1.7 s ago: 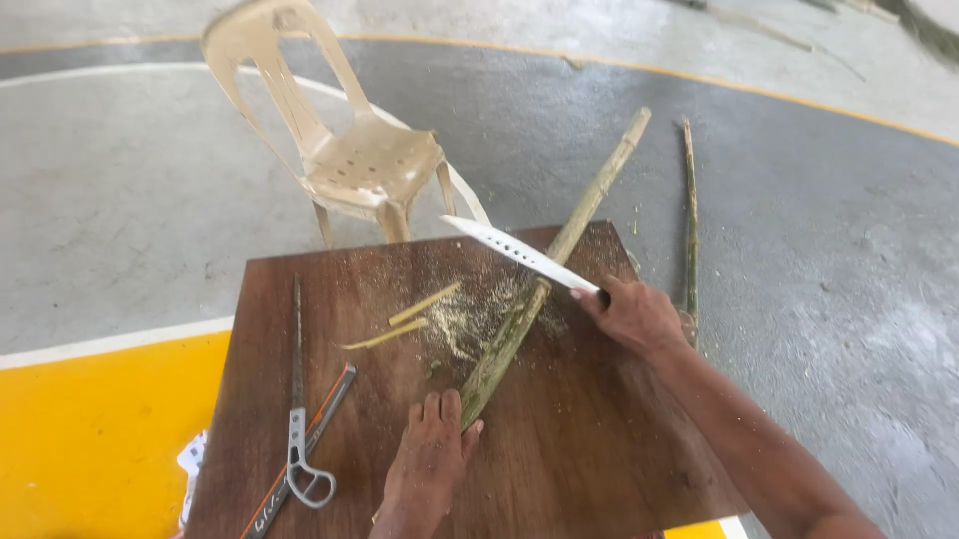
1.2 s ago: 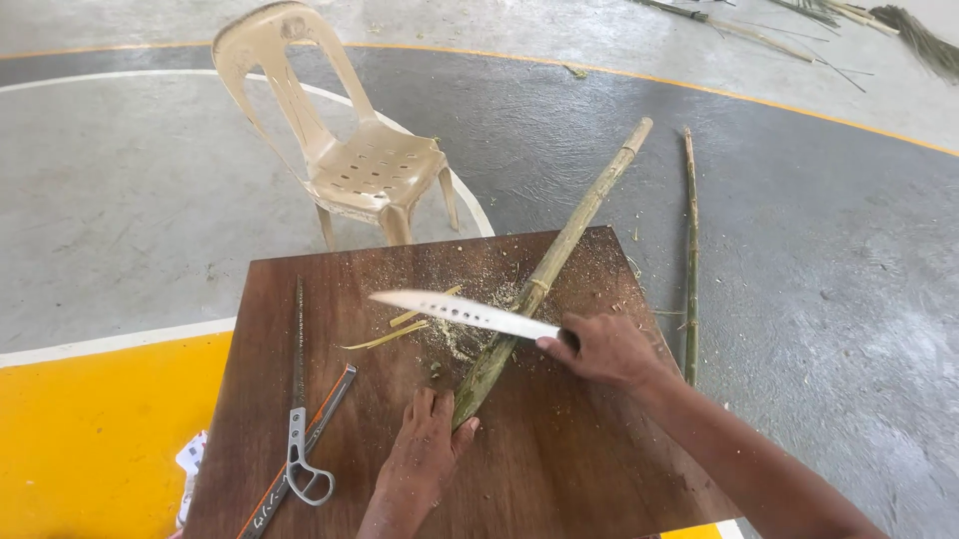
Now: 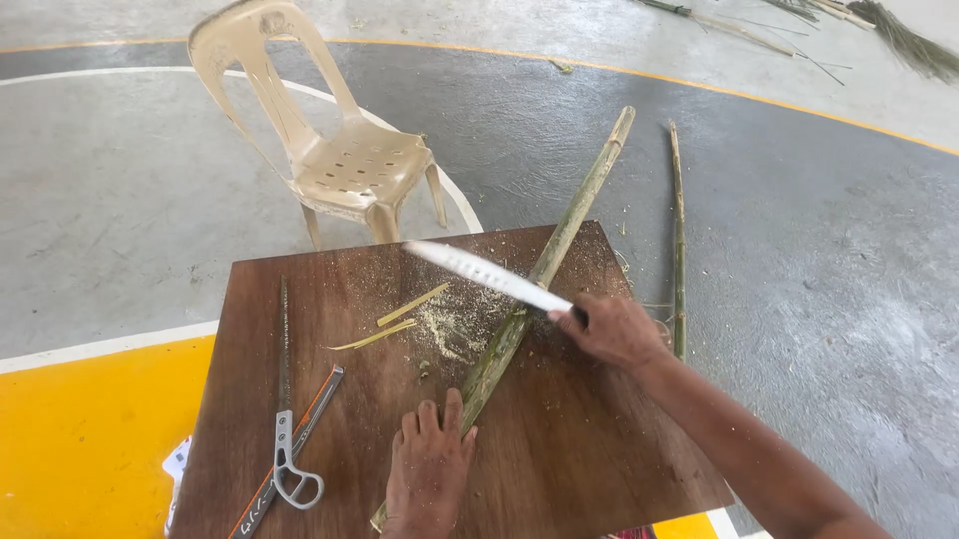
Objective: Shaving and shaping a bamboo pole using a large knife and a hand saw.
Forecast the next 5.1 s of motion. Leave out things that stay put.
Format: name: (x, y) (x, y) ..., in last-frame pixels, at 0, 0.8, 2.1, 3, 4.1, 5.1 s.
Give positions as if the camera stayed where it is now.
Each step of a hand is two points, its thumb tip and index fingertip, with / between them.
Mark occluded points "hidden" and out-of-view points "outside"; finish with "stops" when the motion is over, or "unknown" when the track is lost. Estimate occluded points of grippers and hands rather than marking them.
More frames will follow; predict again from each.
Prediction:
large knife with perforated blade: (501, 280) (526, 255) (506, 276) (525, 247) (514, 262) (499, 277)
left hand: (475, 428)/(451, 389) (457, 451)/(442, 397) (453, 442)/(435, 389) (440, 459)/(420, 417) (436, 467)/(420, 408) (446, 480)/(439, 428)
right hand: (553, 318)/(577, 316) (574, 294)/(601, 305) (557, 310)/(582, 314) (572, 284)/(599, 301) (565, 299)/(591, 302) (559, 310)/(581, 302)

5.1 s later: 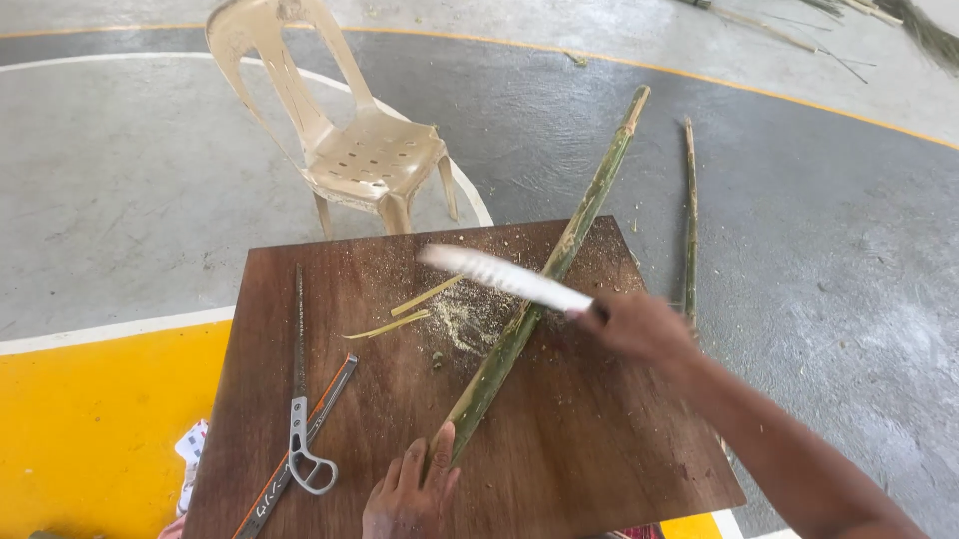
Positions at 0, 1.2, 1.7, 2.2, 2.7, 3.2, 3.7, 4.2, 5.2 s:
large knife with perforated blade: (514, 280) (542, 273) (501, 340) (559, 258) (517, 308) (544, 270) (533, 283) (527, 282) (538, 290)
thick green bamboo pole: (539, 298) (552, 301) (557, 296) (556, 291) (558, 294) (556, 294) (565, 296) (563, 291) (570, 302)
left hand: (454, 479)/(449, 427) (442, 471)/(447, 421) (441, 473)/(449, 427) (446, 467)/(419, 424) (445, 475)/(426, 422) (448, 478)/(427, 426) (447, 480)/(429, 428) stops
right hand: (573, 314)/(594, 308) (592, 313)/(614, 323) (577, 352)/(596, 343) (603, 303)/(630, 323) (582, 335)/(608, 338) (595, 319)/(620, 326) (589, 324)/(613, 329) (584, 322)/(607, 322) (597, 331)/(617, 332)

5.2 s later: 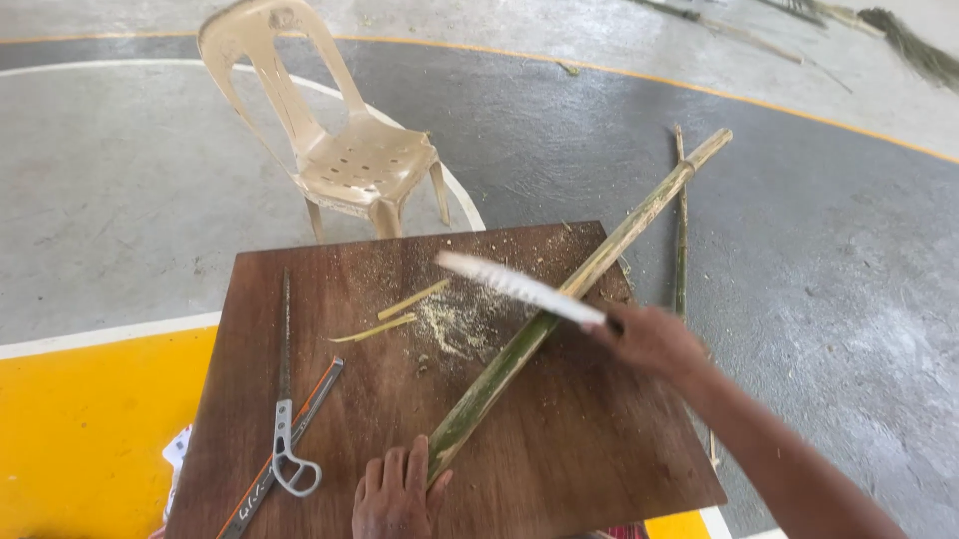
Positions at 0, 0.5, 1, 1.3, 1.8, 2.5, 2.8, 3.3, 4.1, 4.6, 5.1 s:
large knife with perforated blade: (529, 290) (518, 320) (561, 271) (535, 305) (614, 240) (477, 360) (501, 326) (538, 318) (536, 311) (497, 313) (531, 289)
thick green bamboo pole: (560, 302) (562, 299) (564, 302) (565, 301) (568, 305) (535, 336) (529, 334) (489, 382) (484, 388) (461, 383) (480, 370)
left hand: (448, 476)/(422, 435) (446, 476)/(425, 434) (452, 479)/(430, 430) (453, 473)/(429, 428) (465, 456)/(436, 428) (401, 507)/(375, 465) (405, 498)/(378, 459) (376, 511)/(345, 477) (450, 450)/(441, 406) (449, 440)/(412, 402) (453, 429)/(418, 410)
right hand: (587, 331)/(608, 331) (587, 351)/(605, 341) (614, 325)/(634, 328) (595, 330)/(622, 330) (645, 280)/(669, 300) (548, 391)/(582, 376) (562, 366)/(599, 376) (595, 363)/(615, 352) (587, 356)/(618, 353) (556, 354)/(586, 340) (587, 323)/(617, 326)

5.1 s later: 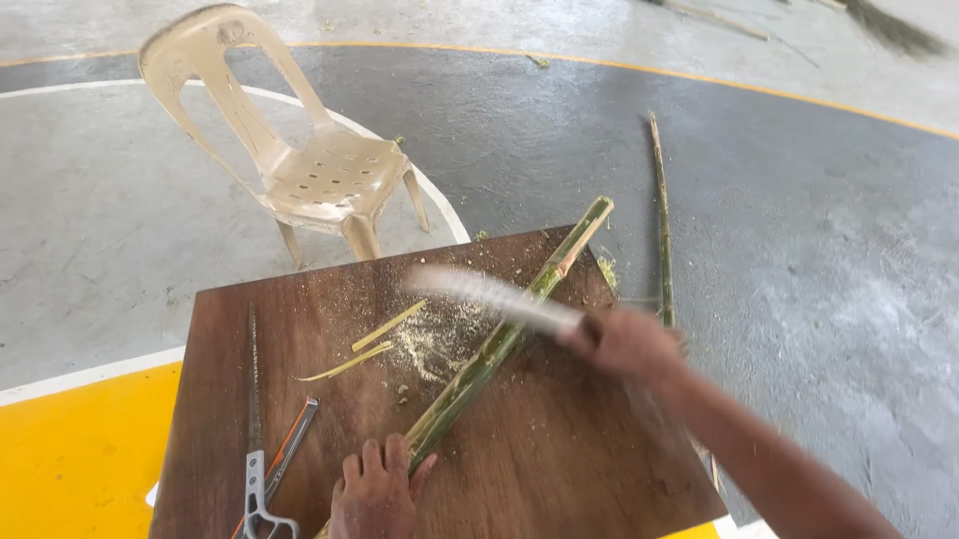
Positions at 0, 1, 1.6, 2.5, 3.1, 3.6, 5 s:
large knife with perforated blade: (505, 301) (533, 289) (573, 242) (575, 235) (582, 242) (556, 271) (581, 256)
left hand: (432, 460)/(394, 442) (436, 452)/(396, 439) (421, 455)/(402, 431) (431, 477)/(417, 434) (429, 472)/(401, 431) (433, 483)/(411, 439) (424, 502)/(412, 434)
right hand: (565, 334)/(598, 332) (593, 325)/(618, 333) (619, 287)/(644, 305) (621, 280)/(641, 299) (633, 289)/(650, 305) (615, 310)/(636, 321) (634, 311)/(660, 311)

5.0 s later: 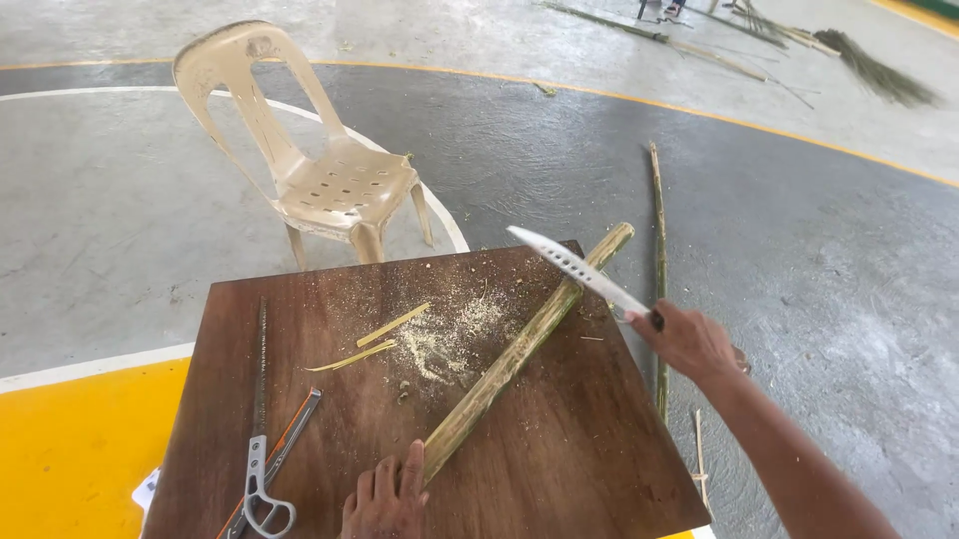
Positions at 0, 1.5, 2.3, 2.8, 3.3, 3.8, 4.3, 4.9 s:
large knife with perforated blade: (584, 273) (561, 271) (524, 335) (557, 289) (550, 295) (545, 320) (539, 304) (542, 301)
thick green bamboo pole: (472, 407) (461, 422) (464, 427) (469, 420) (467, 418) (464, 423) (443, 427) (447, 422)
left hand: (426, 502)/(417, 435) (414, 503)/(385, 483) (422, 510)/(401, 475) (426, 510)/(399, 467) (428, 498)/(400, 476) (419, 506)/(391, 470) (390, 523)/(372, 480) (395, 515)/(375, 475)
right hand: (633, 326)/(658, 328) (602, 320)/(622, 328) (592, 356)/(610, 356) (609, 349)/(623, 343) (610, 335)/(627, 334) (605, 366)/(618, 354) (593, 348)/(614, 348) (594, 362)/(610, 358)

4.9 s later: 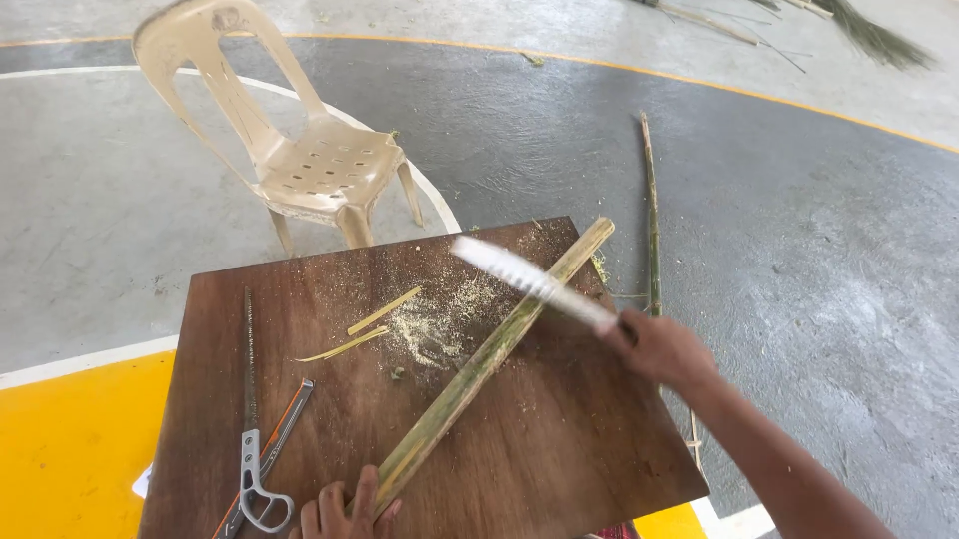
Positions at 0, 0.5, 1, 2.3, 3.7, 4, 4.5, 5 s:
large knife with perforated blade: (542, 286) (526, 320) (549, 330) (531, 289) (530, 299) (547, 273) (523, 295) (515, 309)
right hand: (597, 348)/(613, 344) (594, 347)/(615, 343) (613, 380)/(624, 367) (585, 332)/(605, 330) (598, 331)/(619, 331) (600, 315)/(616, 321) (585, 352)/(597, 338) (585, 334)/(602, 340)

